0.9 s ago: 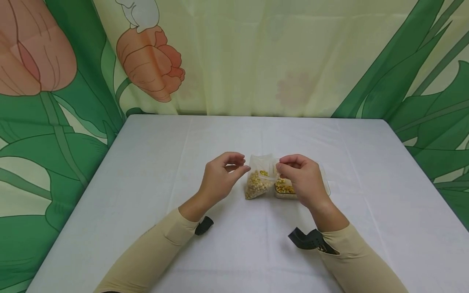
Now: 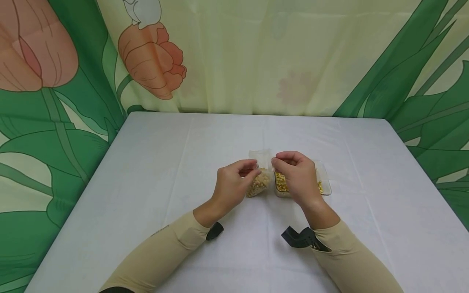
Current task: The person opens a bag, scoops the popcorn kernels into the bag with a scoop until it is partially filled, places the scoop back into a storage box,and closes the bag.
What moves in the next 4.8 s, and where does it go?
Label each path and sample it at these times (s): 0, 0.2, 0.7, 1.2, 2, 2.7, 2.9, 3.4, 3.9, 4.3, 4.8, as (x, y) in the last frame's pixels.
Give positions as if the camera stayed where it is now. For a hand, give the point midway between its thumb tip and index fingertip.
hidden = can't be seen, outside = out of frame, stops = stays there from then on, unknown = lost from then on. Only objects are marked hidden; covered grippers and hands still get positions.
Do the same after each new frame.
left hand: (262, 168) (261, 168) (262, 169) (260, 169) (258, 168) (242, 158) (240, 156) (238, 157) (242, 162) stops
right hand: (277, 158) (278, 158) (278, 153) (274, 153) (271, 151) (275, 152) (275, 153) stops

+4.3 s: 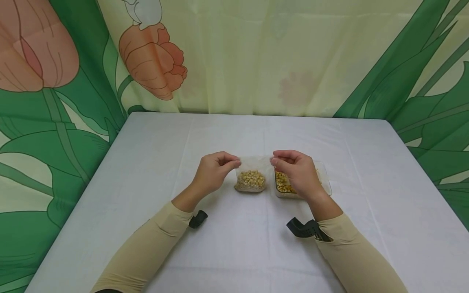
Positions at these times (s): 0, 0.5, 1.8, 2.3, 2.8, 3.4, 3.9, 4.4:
right hand: (276, 158) (275, 157) (275, 157) (263, 158) (247, 161) (244, 160) (247, 160) (261, 159)

